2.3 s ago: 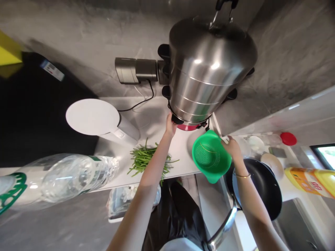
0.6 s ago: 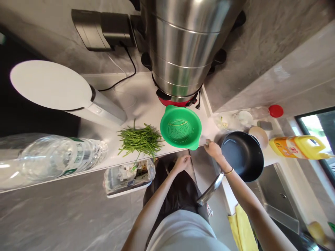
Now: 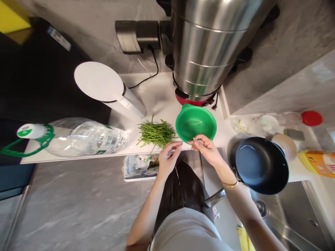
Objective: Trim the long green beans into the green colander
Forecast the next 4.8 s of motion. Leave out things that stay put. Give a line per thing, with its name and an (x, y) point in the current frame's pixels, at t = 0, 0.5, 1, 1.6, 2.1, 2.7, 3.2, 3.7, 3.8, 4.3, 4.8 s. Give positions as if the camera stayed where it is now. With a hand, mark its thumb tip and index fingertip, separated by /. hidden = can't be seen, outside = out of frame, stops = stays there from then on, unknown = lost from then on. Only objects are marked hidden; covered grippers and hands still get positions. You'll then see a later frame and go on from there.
long green bean: (196, 140) (161, 149) (128, 162) (150, 149) (139, 160) (136, 158) (136, 161) (153, 146) (157, 144) (170, 137) (175, 137)
left hand: (181, 147)/(183, 144) (156, 151)/(159, 150) (121, 165)/(126, 164) (116, 173)/(119, 173) (137, 167)/(139, 167) (130, 160)/(135, 162) (133, 163)/(136, 163) (128, 164)/(131, 165) (130, 165)/(131, 167) (143, 165)/(143, 168) (144, 141)/(148, 137)
right hand: (195, 142)/(195, 140) (164, 152)/(161, 149) (131, 165)/(124, 164) (151, 145)/(152, 144) (140, 155)/(143, 152) (141, 162)/(132, 159) (139, 163)/(132, 162) (154, 145)/(155, 142) (159, 143)/(158, 140) (175, 135)/(177, 134) (165, 138)/(166, 133)

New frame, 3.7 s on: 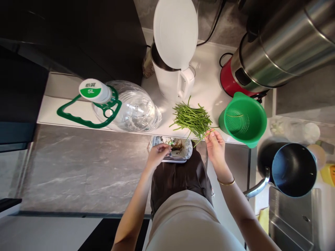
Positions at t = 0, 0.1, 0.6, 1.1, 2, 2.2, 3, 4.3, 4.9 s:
long green bean: (206, 135) (211, 133) (228, 128) (237, 129) stops
long green bean: hidden hidden hidden hidden (191, 133) (190, 137) (201, 140) (191, 147) (188, 150)
left hand: (172, 147)/(171, 149) (169, 148)/(168, 150) (177, 149)/(175, 152) (183, 125)/(186, 121) (187, 138)/(186, 137) (188, 137)/(187, 144) (188, 140)/(188, 149) (172, 147)/(171, 151) (187, 153)/(189, 151)
right hand: (211, 134)/(210, 131) (216, 133)/(215, 129) (241, 128)/(242, 127) (218, 128)/(217, 122) (194, 138)/(189, 135) (194, 143)/(189, 140) (212, 135)/(206, 132) (195, 144)/(195, 141) (191, 153)/(188, 149)

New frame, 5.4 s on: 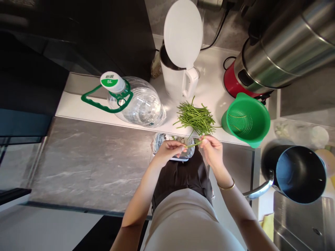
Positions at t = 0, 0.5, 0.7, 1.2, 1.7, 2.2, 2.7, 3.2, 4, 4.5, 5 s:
long green bean: (196, 144) (217, 136) (226, 142) (190, 152) (188, 142) (191, 152) (219, 130) (201, 135) (196, 142) (202, 140) (197, 143)
left hand: (184, 148)/(185, 147) (163, 145)/(163, 146) (166, 146)/(165, 148) (186, 141)/(186, 141) (187, 146)/(188, 146) (181, 144)/(180, 145) (163, 145)/(163, 147) (190, 142)/(190, 134) (193, 137)/(193, 140) (189, 140)/(189, 138) (196, 142)/(197, 143)
right hand: (202, 140)/(202, 138) (231, 130)/(232, 127) (239, 130)/(238, 127) (193, 144)/(191, 138) (194, 147)/(186, 142) (197, 143)/(194, 140) (238, 131)/(237, 126) (212, 134)/(211, 132) (208, 136)/(209, 134) (214, 134)/(215, 132) (208, 135)/(209, 133)

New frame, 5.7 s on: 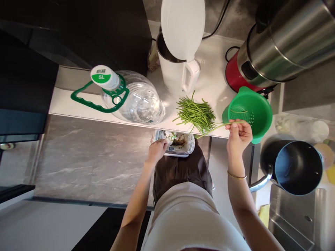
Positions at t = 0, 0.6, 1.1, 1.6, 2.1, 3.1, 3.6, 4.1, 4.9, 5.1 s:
long green bean: (218, 127) (239, 113) (237, 119) stops
long green bean: hidden hidden (191, 131) (192, 132) (192, 137) (187, 145) (186, 144) (197, 137) (221, 136) (195, 144)
left hand: (167, 144)/(166, 145) (182, 138)/(184, 135) (189, 136)/(188, 138) (190, 133)/(192, 135) (190, 128)/(191, 132) (188, 148)/(189, 146) (188, 148)/(188, 147) (183, 146)/(182, 145) (163, 146)/(164, 147) (169, 146)/(171, 147)
right hand: (233, 123)/(236, 122) (252, 122)/(259, 122) (193, 132)/(191, 128) (194, 132)/(196, 128) (196, 143)/(193, 138) (193, 149)/(186, 143) (193, 150)/(185, 144) (210, 135)/(206, 132) (233, 128)/(233, 124) (205, 134)/(207, 131)

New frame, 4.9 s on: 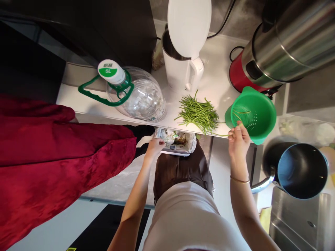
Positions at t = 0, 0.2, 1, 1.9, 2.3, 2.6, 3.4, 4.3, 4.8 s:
long green bean: (224, 135) (196, 142) (189, 141) (217, 139) (201, 143) (196, 149) (192, 147) stops
left hand: (165, 144)/(165, 145) (170, 145)/(173, 146) (189, 142)/(189, 142) (163, 141)/(163, 142) (173, 136)/(172, 137) (172, 128)/(173, 131) (174, 131)/(172, 133) (177, 143)/(174, 144) (183, 137)/(185, 136)
right hand: (236, 127)/(236, 123) (208, 133)/(209, 130) (191, 144)/(189, 141) (233, 131)/(232, 130) (211, 136)/(209, 133) (202, 138)/(200, 135) (196, 138)/(194, 135) (193, 137)/(191, 135) (189, 140)/(187, 136)

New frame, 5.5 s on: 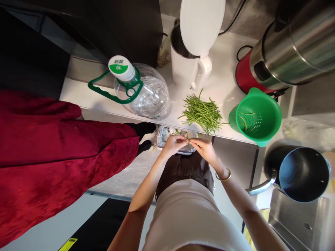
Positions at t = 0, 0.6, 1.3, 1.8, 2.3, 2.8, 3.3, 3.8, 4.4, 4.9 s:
long green bean: (188, 141) (211, 132) (213, 134) (204, 142) (207, 143) (213, 139) (263, 107) (250, 119) stops
long green bean: hidden hidden hidden hidden hidden hidden hidden hidden (195, 118) (207, 124)
left hand: (189, 142)/(189, 142) (171, 141)/(171, 141) (182, 138)/(185, 137) (202, 145)/(202, 145) (202, 151)/(204, 155) (201, 154)/(203, 154) (203, 144)/(202, 142) (196, 134)/(196, 133) (194, 128)/(193, 120) (198, 126)/(200, 123)
right hand: (191, 144)/(188, 141) (226, 130)/(225, 128) (220, 133)/(220, 132) (213, 138)/(216, 134) (212, 140)/(215, 135) (212, 139)/(211, 138) (264, 113)/(263, 111) (201, 125)/(197, 123) (198, 119)/(195, 115) (215, 127)/(213, 123)

